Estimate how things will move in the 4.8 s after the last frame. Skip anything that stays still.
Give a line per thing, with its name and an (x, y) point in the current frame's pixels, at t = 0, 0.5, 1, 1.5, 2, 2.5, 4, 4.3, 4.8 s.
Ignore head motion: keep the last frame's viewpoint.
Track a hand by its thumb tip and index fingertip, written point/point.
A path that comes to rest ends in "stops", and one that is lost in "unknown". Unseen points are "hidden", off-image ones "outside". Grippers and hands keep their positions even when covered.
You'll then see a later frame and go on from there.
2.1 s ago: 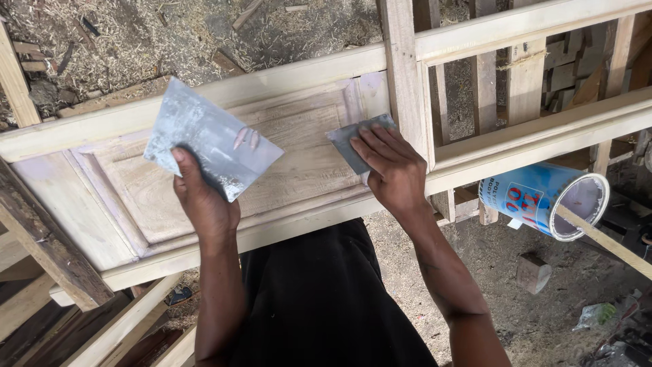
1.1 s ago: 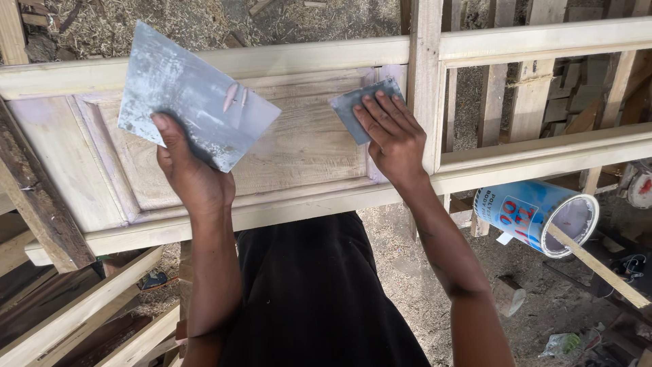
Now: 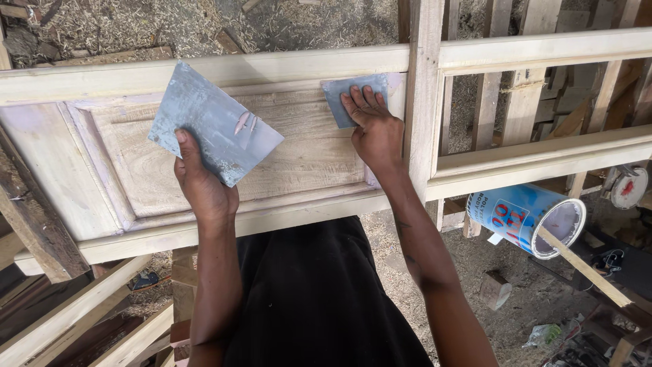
large trapezoid metal scraper plate: (211, 124) (205, 132) (212, 135) (218, 134) (237, 142) (154, 136) (137, 144) stops
small rectangular metal scraper: (357, 100) (379, 113) (376, 94) (376, 124) (400, 118) (383, 118) (390, 117) stops
left hand: (178, 137)/(201, 119) (172, 146)/(193, 126) (179, 147)/(199, 128) (186, 145)/(208, 125) (204, 147)/(225, 132) (121, 120)/(134, 119) (103, 119)/(114, 129) (108, 120)/(120, 131) (109, 119)/(126, 132)
right hand: (366, 122)/(343, 96) (389, 132)/(368, 106) (385, 110)/(367, 89) (387, 141)/(365, 118) (402, 138)/(408, 119) (393, 136)/(395, 117) stops

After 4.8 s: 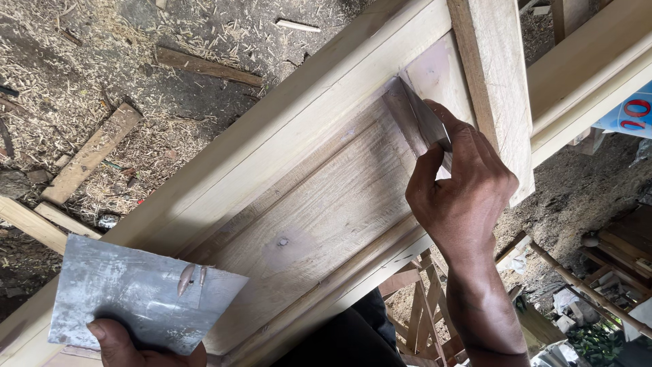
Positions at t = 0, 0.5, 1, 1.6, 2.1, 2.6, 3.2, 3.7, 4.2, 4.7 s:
large trapezoid metal scraper plate: (141, 296) (141, 296) (141, 296) (144, 294) (142, 295) (156, 271) (196, 290) (148, 278) (154, 271) (147, 270)
small rectangular metal scraper: (425, 117) (422, 117) (418, 120) (404, 146) (416, 117) (376, 215) (414, 181) (420, 118) (418, 117) (423, 120)
left hand: (91, 322)/(120, 284) (85, 324)/(129, 277) (90, 331)/(119, 284) (91, 331)/(118, 281) (91, 333)/(116, 283) (108, 309)/(128, 259) (137, 332)/(138, 259) (91, 324)/(107, 267) (98, 310)/(117, 260) (89, 309)/(105, 255)
right hand: (447, 147)/(440, 109) (445, 147)/(435, 106) (441, 147)/(431, 110) (424, 162)/(415, 138) (437, 137)/(431, 107) (396, 228)/(385, 209) (421, 193)/(421, 177) (439, 140)/(438, 107) (439, 140)/(438, 105) (442, 138)/(443, 107)

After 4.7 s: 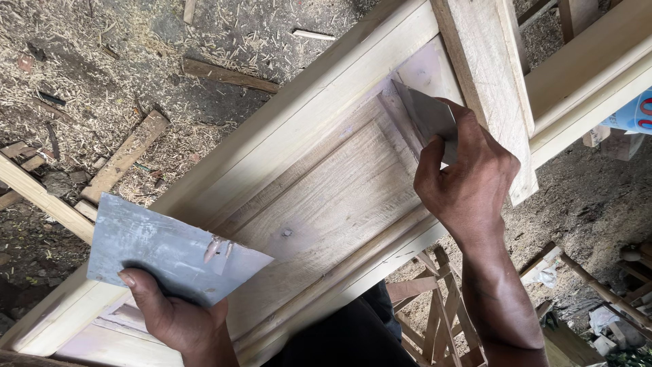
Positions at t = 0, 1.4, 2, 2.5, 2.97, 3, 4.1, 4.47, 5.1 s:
large trapezoid metal scraper plate: (171, 251) (170, 248) (170, 251) (171, 249) (165, 252) (165, 253) (164, 255) (167, 257) (204, 228)
small rectangular metal scraper: (428, 119) (421, 115) (396, 143) (412, 106) (405, 126) (406, 122) (426, 113) (424, 111) (427, 195)
left hand: (122, 279)/(138, 235) (124, 275)/(138, 233) (122, 275)/(137, 233) (123, 275)/(138, 233) (119, 279)/(131, 234) (119, 280)/(131, 233) (116, 285)/(128, 237) (117, 287)/(129, 240) (163, 255)/(178, 217)
right hand: (447, 137)/(448, 107) (441, 134)/(434, 107) (420, 156)/(406, 128) (424, 138)/(419, 100) (423, 155)/(416, 121) (426, 151)/(419, 117) (448, 142)/(439, 110) (445, 137)/(441, 101) (439, 190)/(437, 187)

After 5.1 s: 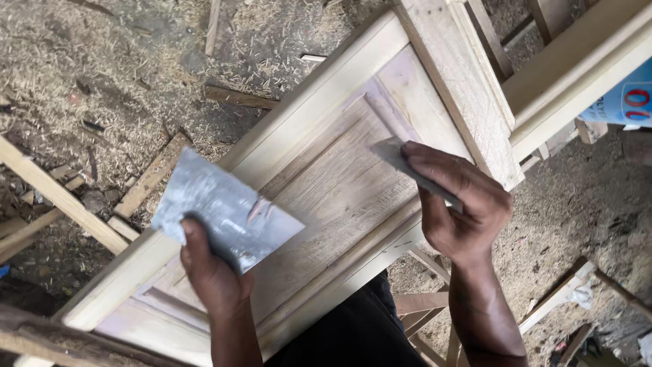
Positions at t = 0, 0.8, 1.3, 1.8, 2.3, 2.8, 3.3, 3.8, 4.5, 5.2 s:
large trapezoid metal scraper plate: (222, 210) (299, 183) (136, 206) (179, 208) (183, 218) (184, 225) (190, 238) (195, 226) (269, 306) outside
small rectangular metal scraper: (413, 171) (358, 238) (395, 102) (390, 93) (389, 80) (409, 104) (389, 62) (418, 108) (415, 258) outside
left hand: (186, 228)/(201, 201) (286, 214)/(298, 239) (101, 254)/(135, 216) (141, 234)/(161, 205) (145, 244)/(161, 211) (145, 248)/(163, 214) (157, 261)/(172, 230) (154, 258)/(171, 218) (236, 345)/(237, 297) outside
right hand: (425, 168)/(420, 162) (363, 256)/(346, 268) (402, 118)/(386, 118) (397, 118)/(376, 111) (407, 95)/(380, 94) (434, 110)/(405, 109) (388, 85)/(376, 71) (457, 105)/(426, 102) (421, 262)/(412, 258) outside

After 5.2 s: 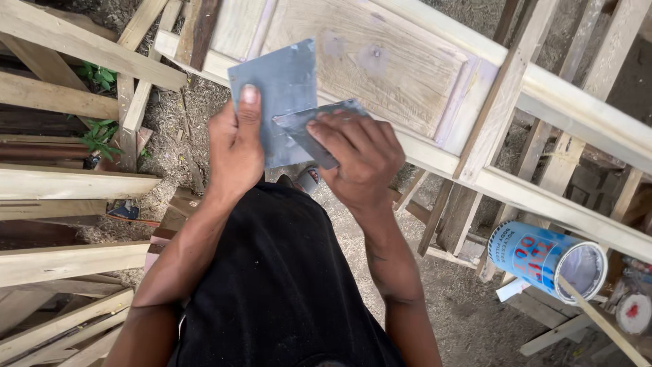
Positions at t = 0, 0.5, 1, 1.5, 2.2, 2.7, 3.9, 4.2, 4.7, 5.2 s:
large trapezoid metal scraper plate: (277, 102) outside (29, 4) outside outside (12, 8) (227, 61) (265, 66) (257, 20) outside
small rectangular metal scraper: (321, 131) (173, 124) (51, 92) (66, 91) (94, 59) (111, 39) (327, 137) (335, 113) (284, 140) (361, 86)
left hand: (251, 94)/(272, 114) outside outside/(11, 27) outside (50, 84)/outside outside (206, 45)/(225, 70) (254, 61)/(260, 78) (239, 9)/(246, 41) outside
right hand: (308, 131)/(311, 124) (164, 131)/(160, 126) (43, 115)/(22, 106) (57, 107)/(23, 104) (77, 81)/(49, 72) (90, 69)/(89, 44) (327, 135)/(326, 136) (314, 110)/(322, 111) (307, 139)/(293, 136) (373, 84)/(372, 83)

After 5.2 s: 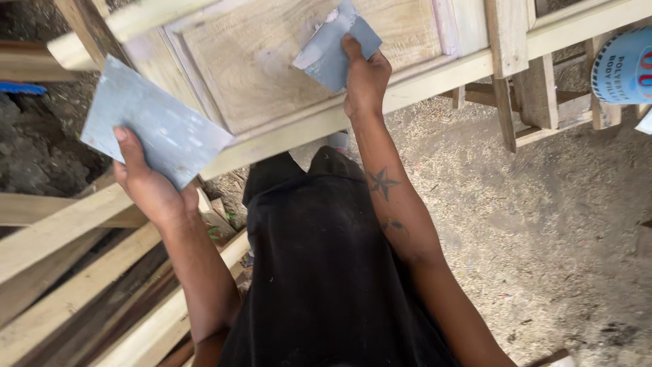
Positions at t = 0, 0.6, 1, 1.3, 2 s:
large trapezoid metal scraper plate: (151, 122) (153, 41) (145, 26) (132, 28) (127, 42)
small rectangular metal scraper: (336, 49) (369, 14) (398, 37) (385, 48) (381, 71)
left hand: (114, 132)/(128, 113) (112, 24)/(135, 29) (105, 4)/(123, 14) (94, 2)/(113, 6) (93, 21)/(106, 21)
right hand: (348, 38)/(346, 33) (387, 1)/(379, 11) (413, 35)/(411, 34) (400, 39)/(396, 43) (395, 68)/(392, 68)

